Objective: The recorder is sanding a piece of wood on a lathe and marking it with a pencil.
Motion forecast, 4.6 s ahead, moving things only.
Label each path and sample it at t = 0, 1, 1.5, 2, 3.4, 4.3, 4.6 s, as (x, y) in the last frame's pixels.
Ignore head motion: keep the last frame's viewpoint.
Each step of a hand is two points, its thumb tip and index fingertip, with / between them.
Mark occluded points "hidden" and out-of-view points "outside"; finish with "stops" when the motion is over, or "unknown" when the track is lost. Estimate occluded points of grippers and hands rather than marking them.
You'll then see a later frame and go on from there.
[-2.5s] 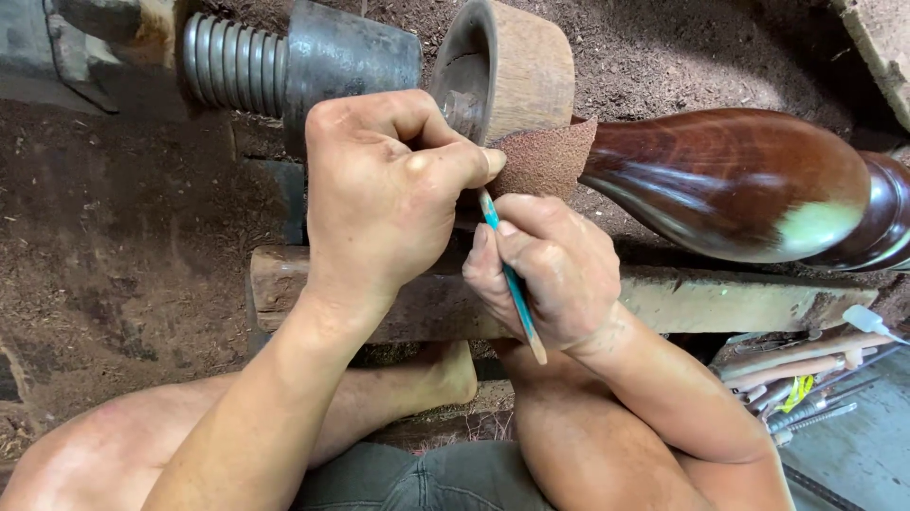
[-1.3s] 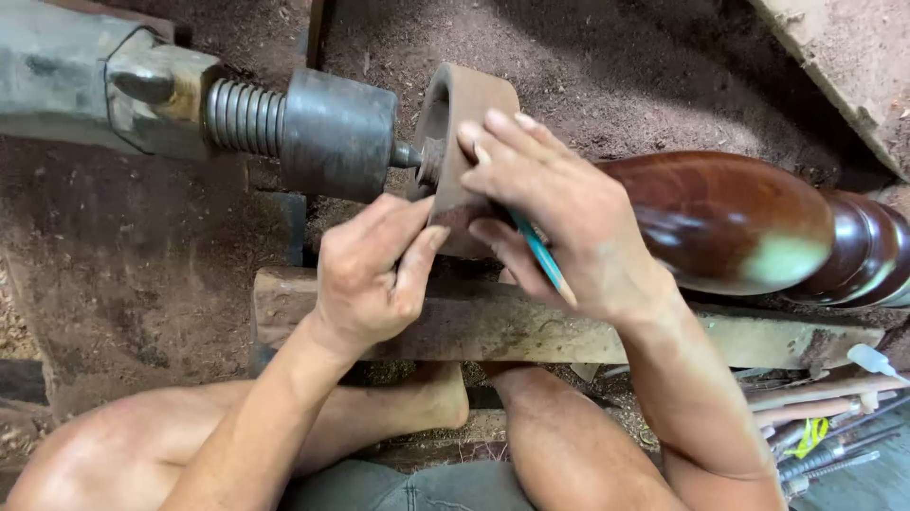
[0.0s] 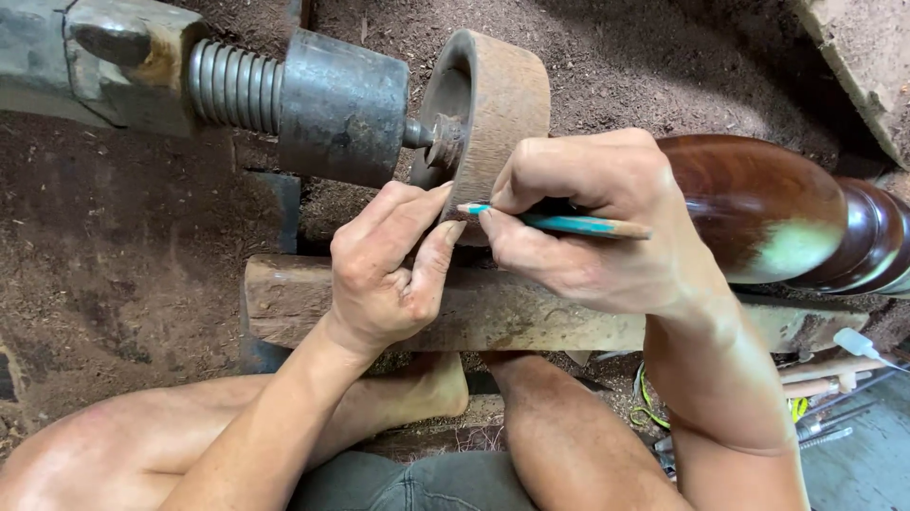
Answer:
teal pencil: (555, 223) (538, 211) (593, 198) (610, 198) (816, 168) (657, 106) (631, 121)
petal-shaped sandpaper piece: (466, 227) (458, 223) (478, 220) (488, 224) (409, 229) (498, 130) (501, 133)
turned wooden vase: (718, 206) (718, 206) (718, 206) (718, 206) (718, 206) (804, 190) (768, 179)
left hand: (448, 221)/(449, 180) (448, 219)/(451, 180) (451, 218)/(453, 181) (448, 221)/(451, 184) (346, 244)/(360, 225) (479, 136)/(469, 150) (484, 142)/(469, 157)
right hand: (491, 216)/(520, 214) (473, 214)/(529, 206) (512, 208)/(563, 206) (523, 207)/(570, 210) (540, 247)/(543, 188) (572, 156)/(589, 80) (554, 173)/(566, 123)

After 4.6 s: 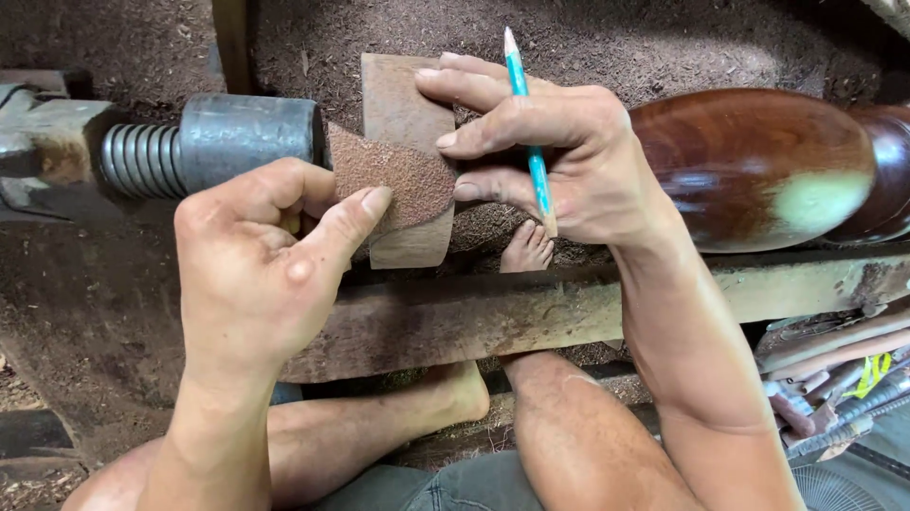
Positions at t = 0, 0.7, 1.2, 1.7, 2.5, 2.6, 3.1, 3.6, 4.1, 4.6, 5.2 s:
teal pencil: (530, 135) (681, 158) (553, 274) (507, 277) (518, 251) (540, 233) (521, 232) (398, 77) (459, 222) (488, 290) (482, 300)
petal-shaped sandpaper piece: (388, 176) (387, 187) (385, 188) (383, 189) (377, 190) (373, 192) (380, 188) (379, 204) (363, 254) stops
turned wooden vase: (704, 170) (690, 174) (690, 174) (690, 174) (690, 174) (690, 174) (690, 174) (721, 201) (740, 247) (648, 226) (648, 226)
left hand: (368, 192)/(363, 206) (366, 202)/(356, 216) (365, 202)/(354, 221) (363, 204)/(354, 211) (359, 206)/(348, 201) (358, 206)/(354, 160) (362, 225)/(398, 163) (360, 229)/(397, 179) (348, 276)/(386, 247) (350, 284)/(376, 254) (347, 290)/(370, 254)
right hand: (462, 202)/(457, 152) (594, 149)/(529, 94) (505, 252)/(507, 236) (447, 253)/(462, 246) (453, 238)/(476, 233) (464, 229)/(489, 225) (460, 229)/(481, 227) (350, 59)/(360, 49) (387, 149)/(347, 104) (429, 270)/(439, 252) (418, 271)/(439, 270)

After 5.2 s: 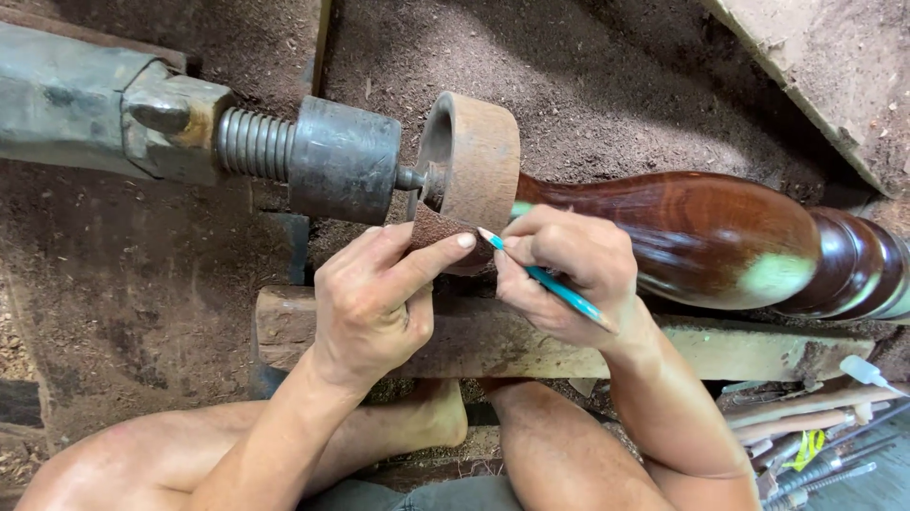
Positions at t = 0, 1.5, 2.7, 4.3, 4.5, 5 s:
teal pencil: (547, 281) (541, 293) (572, 306) (666, 258) (655, 262) (598, 257)
petal-shaped sandpaper piece: (446, 238) (448, 236) (449, 236) (570, 220) (558, 224) (505, 225)
turned wooden vase: (675, 238) (675, 238) (675, 238) hidden (707, 230) (676, 232)
right hand: (494, 254)/(516, 253) (502, 257)/(517, 256) (537, 271)/(546, 269) (585, 249)/(627, 217) (580, 260)/(627, 232) (521, 258)/(570, 231)

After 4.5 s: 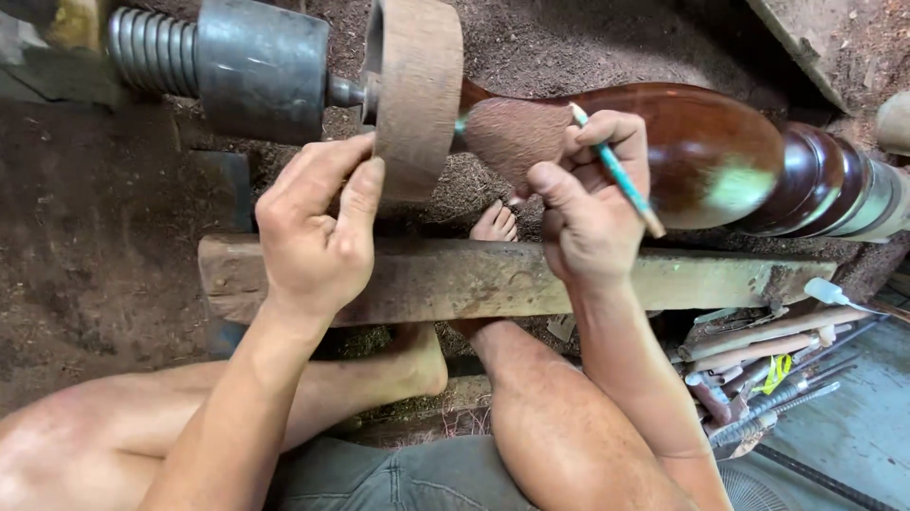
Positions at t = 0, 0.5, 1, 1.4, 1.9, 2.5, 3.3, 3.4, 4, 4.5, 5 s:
teal pencil: (616, 169) (560, 176) (552, 162) (546, 165) (554, 167) (554, 166) (463, 251) (450, 241) (433, 237) (429, 235) (449, 248)
petal-shaped sandpaper piece: (518, 139) (465, 149) (452, 138) (446, 137) (459, 141) (455, 142) (451, 143) stops
turned wooden vase: (668, 150) (640, 164) stops
left hand: (376, 158)/(379, 144) (389, 158)/(389, 134) (422, 140)/(397, 132) (418, 138)/(397, 136) (405, 132)/(401, 124) (413, 137)/(403, 128) (407, 130)/(400, 130) stops
right hand: (541, 173)/(587, 144) (483, 182)/(532, 152) (472, 166)/(527, 141) (458, 171)/(519, 142) (462, 170)/(526, 144) (458, 171)/(523, 142) (437, 243)/(449, 219) (425, 212)/(438, 209) (409, 206)/(418, 201) (406, 204)/(413, 201) (429, 219)/(439, 219)

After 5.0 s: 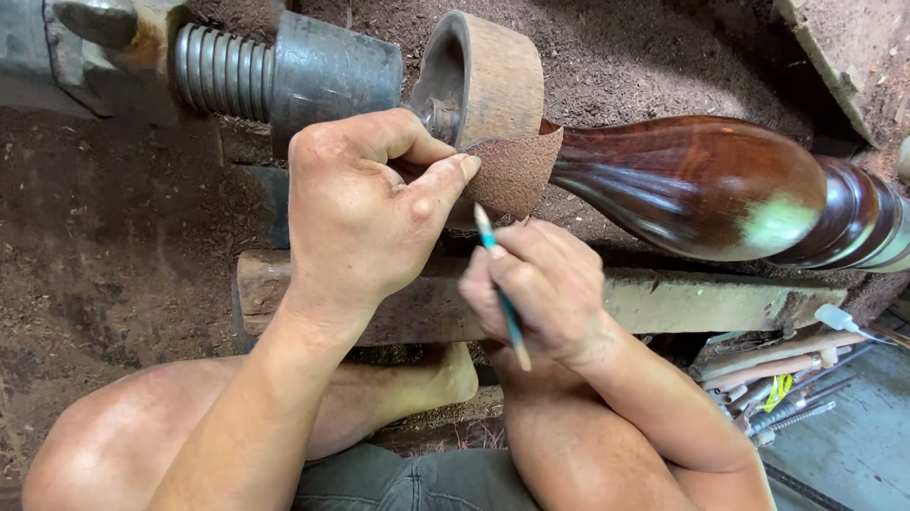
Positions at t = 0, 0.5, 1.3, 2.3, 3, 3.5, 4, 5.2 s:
teal pencil: (502, 287) (737, 130) (571, 143) (603, 127) (857, 87) (612, 325) (484, 3) (636, 131)
petal-shaped sandpaper piece: (513, 169) (508, 163) (478, 188) (495, 173) (515, 174) (500, 332) (261, 252) (495, 154)
turned wooden vase: (682, 185) (763, 201) (705, 197) (705, 197) (705, 197) (705, 197) (708, 198) (728, 190)
left hand: (463, 157)/(454, 158) (457, 156)/(449, 132) (464, 174)/(447, 138) (469, 175)/(456, 145) (463, 175)/(460, 152) (484, 351)/(484, 326) (260, 262)/(244, 249) (487, 157)/(467, 164)
right hand: (478, 250)/(496, 257) (639, 58)/(611, 32) (498, 155)/(536, 152) (534, 135)/(566, 131) (745, 72)/(723, 46) (517, 354)/(549, 333) (421, 16)/(426, 21) (550, 172)/(611, 125)

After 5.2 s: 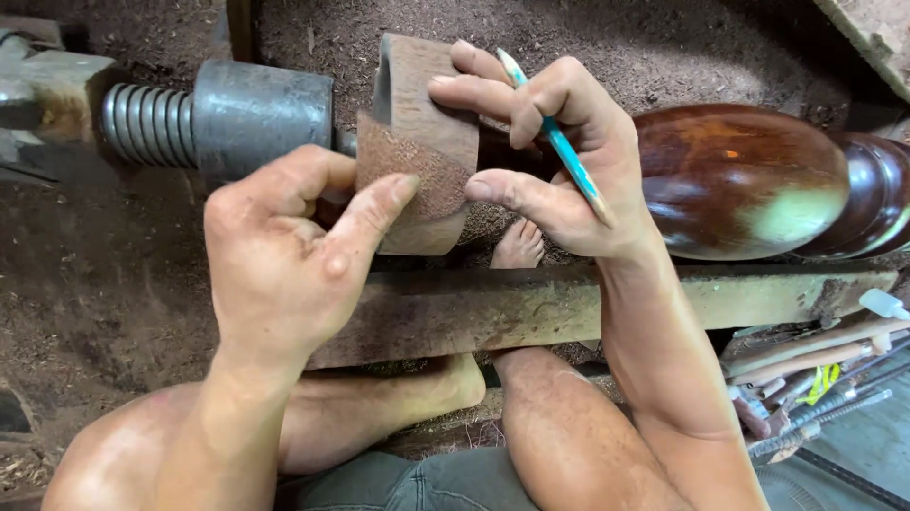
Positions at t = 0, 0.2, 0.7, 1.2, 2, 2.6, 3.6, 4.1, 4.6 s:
teal pencil: (556, 138) (560, 135) (562, 152) (556, 150) (528, 299) (548, 261) (611, 141) (438, 101) (531, 248)
petal-shaped sandpaper piece: (412, 173) (415, 176) (422, 178) (414, 182) (406, 183) (401, 181) (401, 185) (392, 202) (393, 225)
turned wooden vase: (697, 180) (690, 180) (718, 154) (681, 171) (681, 171) (681, 171) (681, 171) (692, 197) (688, 186)
left hand: (400, 179)/(387, 185) (403, 183)/(387, 189) (398, 183)/(379, 203) (395, 180)/(378, 201) (393, 184)/(366, 195) (390, 185)/(359, 200) (389, 193)/(363, 201) (382, 206)/(366, 178) (376, 226)/(350, 205)
right hand: (470, 188)/(531, 133) (480, 185)/(534, 131) (492, 191)/(533, 149) (480, 192)/(530, 149) (487, 282)/(497, 259) (492, 247)/(506, 243) (551, 114)/(552, 100) (379, 65)/(361, 61) (495, 219)/(500, 202)

